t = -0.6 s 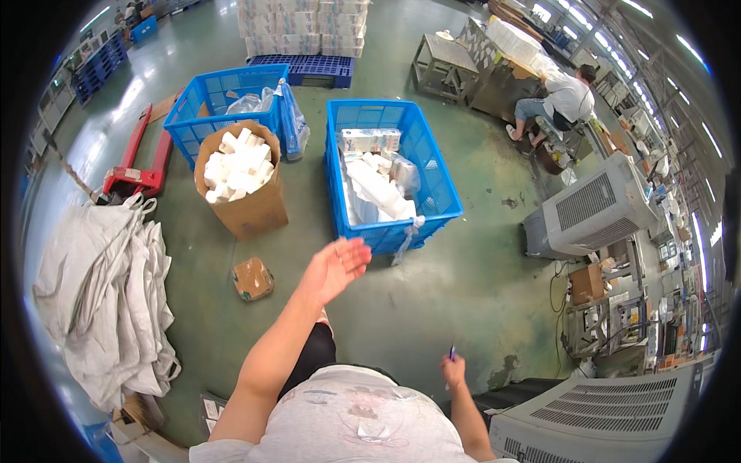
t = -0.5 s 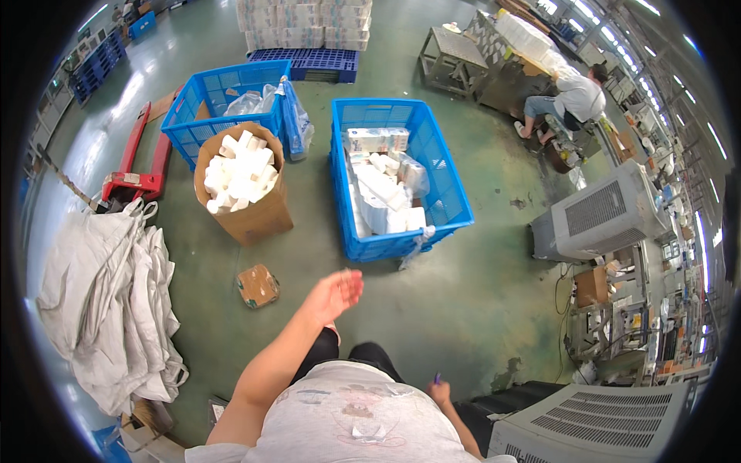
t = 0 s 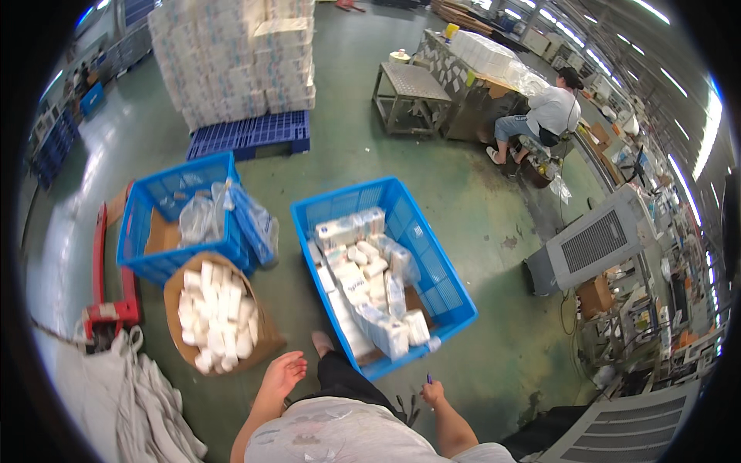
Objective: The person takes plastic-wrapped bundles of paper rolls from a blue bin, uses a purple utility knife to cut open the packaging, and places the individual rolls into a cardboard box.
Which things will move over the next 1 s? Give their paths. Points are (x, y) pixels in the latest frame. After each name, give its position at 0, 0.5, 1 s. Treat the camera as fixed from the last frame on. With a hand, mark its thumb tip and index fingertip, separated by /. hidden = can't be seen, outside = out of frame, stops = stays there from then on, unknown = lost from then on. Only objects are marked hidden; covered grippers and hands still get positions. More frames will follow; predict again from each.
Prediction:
purple utility knife: (430, 380) (379, 249) (345, 244)
left hand: (291, 357)/(297, 356) (211, 238)/(213, 238) (280, 97)/(282, 98)
right hand: (423, 385)/(422, 389) (369, 254)/(369, 260) (338, 243)/(336, 250)

